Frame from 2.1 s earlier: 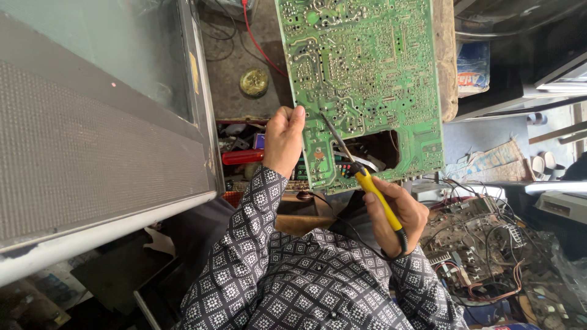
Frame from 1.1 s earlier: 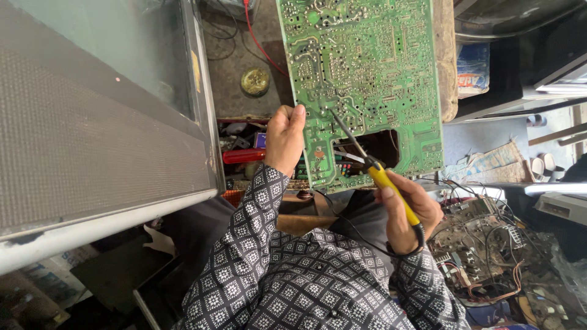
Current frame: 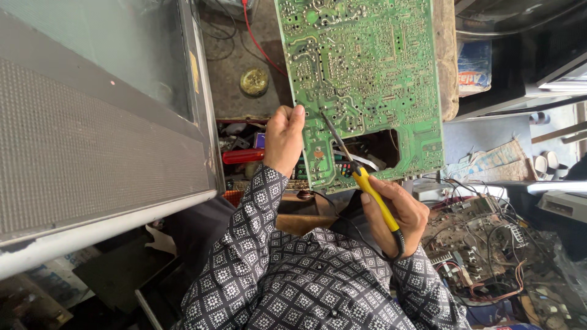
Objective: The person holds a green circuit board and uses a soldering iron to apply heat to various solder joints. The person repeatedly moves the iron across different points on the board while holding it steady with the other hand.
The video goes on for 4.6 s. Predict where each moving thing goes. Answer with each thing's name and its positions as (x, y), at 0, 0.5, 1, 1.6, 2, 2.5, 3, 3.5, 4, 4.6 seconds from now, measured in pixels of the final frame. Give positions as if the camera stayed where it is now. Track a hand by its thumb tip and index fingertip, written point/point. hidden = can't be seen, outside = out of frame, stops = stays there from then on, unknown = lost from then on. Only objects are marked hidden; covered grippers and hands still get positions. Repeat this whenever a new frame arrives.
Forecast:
yellow-handled soldering iron: (360, 177) (359, 175) (361, 171) (365, 174) (368, 172) (369, 172) (371, 170) (375, 164) (379, 165) (379, 169)
right hand: (368, 193)/(373, 176) (365, 192)/(371, 175) (367, 185)/(372, 171) (375, 189)/(378, 172) (381, 186)/(382, 172) (383, 185)/(382, 170) (382, 187)/(386, 171) (386, 184)/(385, 165) (389, 184)/(388, 165) (389, 180)/(390, 165)

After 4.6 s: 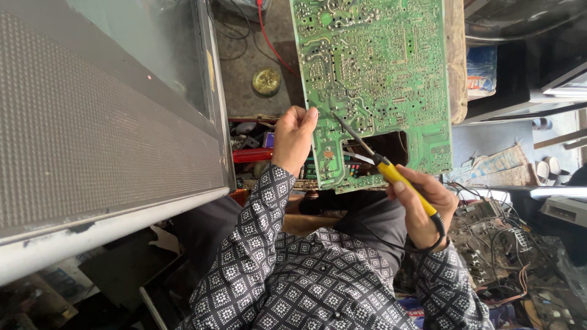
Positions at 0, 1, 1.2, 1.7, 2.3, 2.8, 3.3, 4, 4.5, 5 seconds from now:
yellow-handled soldering iron: (387, 171) (381, 173) (379, 173) (378, 172) (381, 171) (381, 171) (389, 174) (390, 164) (396, 158) (394, 159)
right hand: (397, 182)/(399, 167) (393, 187)/(394, 170) (390, 189)/(392, 172) (390, 188)/(391, 171) (393, 187)/(395, 171) (393, 187)/(395, 171) (400, 186)/(401, 172) (400, 176)/(402, 161) (410, 169)/(411, 156) (407, 173)/(407, 158)

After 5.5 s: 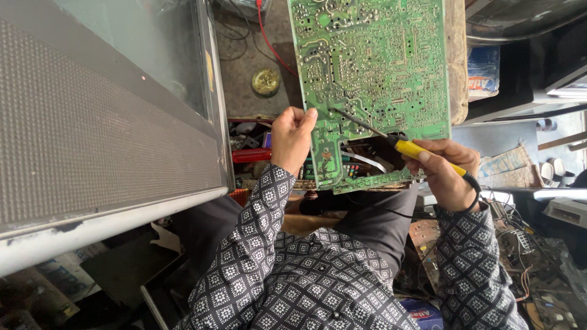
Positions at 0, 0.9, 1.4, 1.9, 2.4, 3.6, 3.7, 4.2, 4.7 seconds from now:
yellow-handled soldering iron: (404, 147) (388, 162) (391, 162) (396, 157) (400, 161) (383, 171) (383, 171) (378, 172) (377, 173)
right hand: (425, 155)/(416, 144) (397, 183)/(397, 166) (404, 177)/(405, 162) (415, 168)/(407, 155) (416, 176)/(416, 163) (394, 185)/(396, 170) (394, 185)/(397, 171) (387, 188)/(391, 172) (386, 190)/(389, 173)

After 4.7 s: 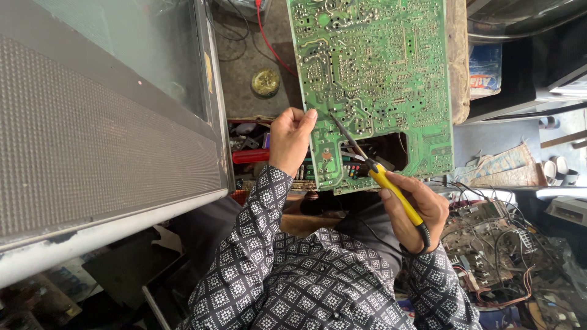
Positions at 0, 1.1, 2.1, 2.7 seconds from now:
yellow-handled soldering iron: (378, 173) (377, 173) (399, 161) (392, 168)
right hand: (387, 190)/(390, 173) (386, 190)/(390, 173) (420, 173)/(410, 160) (409, 180)/(404, 165)

